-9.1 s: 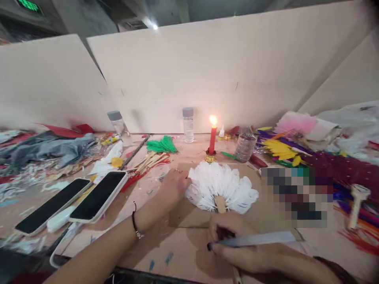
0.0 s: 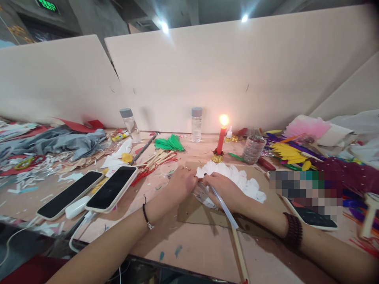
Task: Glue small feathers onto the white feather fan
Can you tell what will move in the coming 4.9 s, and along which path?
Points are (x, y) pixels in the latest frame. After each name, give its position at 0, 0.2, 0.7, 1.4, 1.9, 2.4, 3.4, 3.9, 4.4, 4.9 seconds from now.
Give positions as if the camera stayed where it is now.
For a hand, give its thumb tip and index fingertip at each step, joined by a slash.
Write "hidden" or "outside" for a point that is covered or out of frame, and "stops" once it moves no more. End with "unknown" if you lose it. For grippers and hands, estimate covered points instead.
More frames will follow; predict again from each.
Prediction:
translucent hot glue stick: (224, 207) (224, 208) (223, 208) (223, 207) (228, 208) (249, 227) (207, 178) (199, 172) (235, 193) (267, 227)
small teal-handled tweezers: hidden hidden hidden hidden hidden hidden (169, 160) (170, 161) (170, 162) (180, 175)
left hand: (193, 180)/(192, 184) (193, 181)/(192, 185) (194, 178)/(193, 184) (195, 176)/(195, 184) (172, 162)/(171, 166) (168, 168)/(167, 171) (176, 161)/(171, 166) unknown
right hand: (210, 191)/(206, 191) (207, 192)/(205, 192) (207, 193)/(204, 193) (210, 190)/(206, 191) (210, 185)/(211, 191) (222, 199)/(218, 200) (191, 168)/(194, 168) (185, 162)/(189, 161) (210, 174)/(214, 175) (229, 193)/(235, 196)

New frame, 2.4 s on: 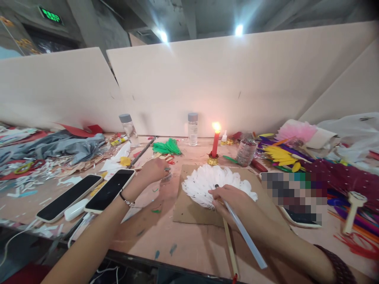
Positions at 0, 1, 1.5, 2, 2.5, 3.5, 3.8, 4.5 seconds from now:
translucent hot glue stick: (240, 226) (201, 180) (193, 174) (226, 193) (255, 225) (261, 223) (260, 223) (256, 225)
small teal-handled tweezers: hidden (165, 164) (166, 165) (167, 166) (176, 177) (205, 214) (206, 216) (207, 222)
left hand: (165, 172)/(164, 174) (172, 164)/(168, 169) unknown
right hand: (215, 200)/(211, 201) (186, 171)/(189, 171) (180, 165)/(184, 164) (203, 176)/(207, 176) (221, 193)/(226, 196) (219, 196)/(227, 197) (219, 200)/(228, 197) (217, 208)/(227, 200)

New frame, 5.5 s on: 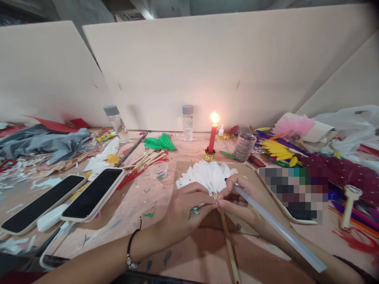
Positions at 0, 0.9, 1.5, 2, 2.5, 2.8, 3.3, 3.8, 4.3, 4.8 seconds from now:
translucent hot glue stick: (275, 225) (266, 225) (255, 231) (260, 225) (276, 131) (265, 128) (265, 130) (260, 229) (250, 235) (269, 213)
small teal-handled tweezers: (195, 211) (201, 214) (207, 225) (191, 197) (189, 194) (189, 194) (188, 190) (190, 192) (199, 194) (210, 196)
left hand: (218, 205)/(219, 207) (215, 208)/(219, 214) (213, 208)/(222, 213) (216, 198)/(212, 202) (212, 193)/(207, 197) (213, 194)/(206, 197) (212, 190)/(207, 195) (218, 194)/(212, 203) (220, 197)/(213, 199) (212, 198)/(210, 202)
right hand: (219, 201)/(230, 194) (217, 207)/(227, 199) (216, 210)/(222, 200) (217, 197)/(226, 191) (250, 128)/(264, 121) (251, 118)/(252, 116) (251, 116)/(252, 116) (222, 194)/(232, 190) (223, 200)/(224, 202) (220, 193)/(234, 188)

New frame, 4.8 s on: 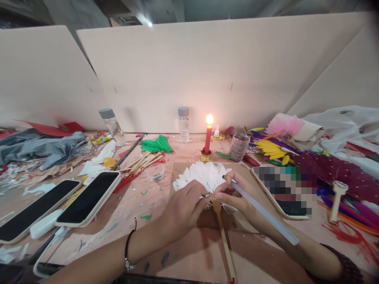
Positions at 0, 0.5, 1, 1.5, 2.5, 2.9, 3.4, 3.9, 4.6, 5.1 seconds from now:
translucent hot glue stick: (262, 210) (263, 212) (259, 212) (263, 208) (246, 118) (235, 123) (231, 124) (259, 123) (261, 224) (254, 228)
small teal-handled tweezers: (205, 196) (204, 194) (202, 192) (200, 191) (196, 202) (196, 202) (195, 202) (197, 201) (207, 215) (207, 214)
thin wooden stick: hidden hidden hidden hidden (225, 124) (220, 123) (214, 121) (219, 123) (217, 199) hidden
left hand: (208, 198)/(206, 202) (210, 202)/(212, 206) (207, 202)/(211, 208) (206, 191)/(204, 194) (203, 187)/(197, 189) (203, 187)/(197, 189) (203, 187)/(197, 189) (203, 186)/(197, 187) (213, 200)/(206, 199) (213, 200)/(208, 199)
right hand: (215, 193)/(229, 188) (214, 196)/(227, 190) (213, 198)/(224, 194) (217, 190)/(227, 190) (222, 110)/(222, 115) (217, 123)/(218, 121) (215, 122)/(216, 122) (224, 114)/(226, 122) (235, 212)/(229, 195) (236, 216)/(227, 198)

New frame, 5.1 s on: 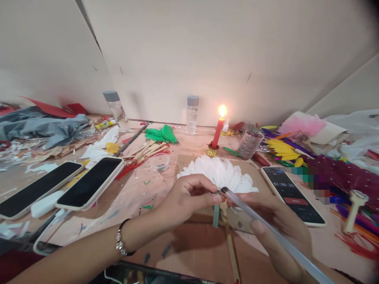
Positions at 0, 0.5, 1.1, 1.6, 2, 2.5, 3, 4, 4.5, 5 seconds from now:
translucent hot glue stick: (274, 234) (273, 235) (273, 234) (275, 236) (274, 236) (274, 236) (277, 234) (261, 252) (249, 235) (246, 232)
small teal-handled tweezers: (216, 211) (216, 212) (216, 211) (216, 212) (212, 213) (212, 210) (207, 208) (186, 173) (175, 157) hidden
left hand: (224, 198)/(216, 195) (223, 199)/(215, 195) (226, 200)/(217, 197) (225, 199)/(217, 195) (225, 201)/(217, 198) (224, 198)/(217, 195) (221, 195)/(214, 192) (193, 172)/(196, 176) (183, 157)/(186, 159) unknown
right hand: (250, 218)/(243, 198) (245, 217)/(240, 197) (246, 216)/(239, 195) (252, 219)/(242, 199) (250, 219)/(241, 200) (247, 219)/(241, 200) (245, 207)/(239, 195) (225, 244)/(219, 242) (218, 231)/(218, 240) (216, 233)/(218, 239)

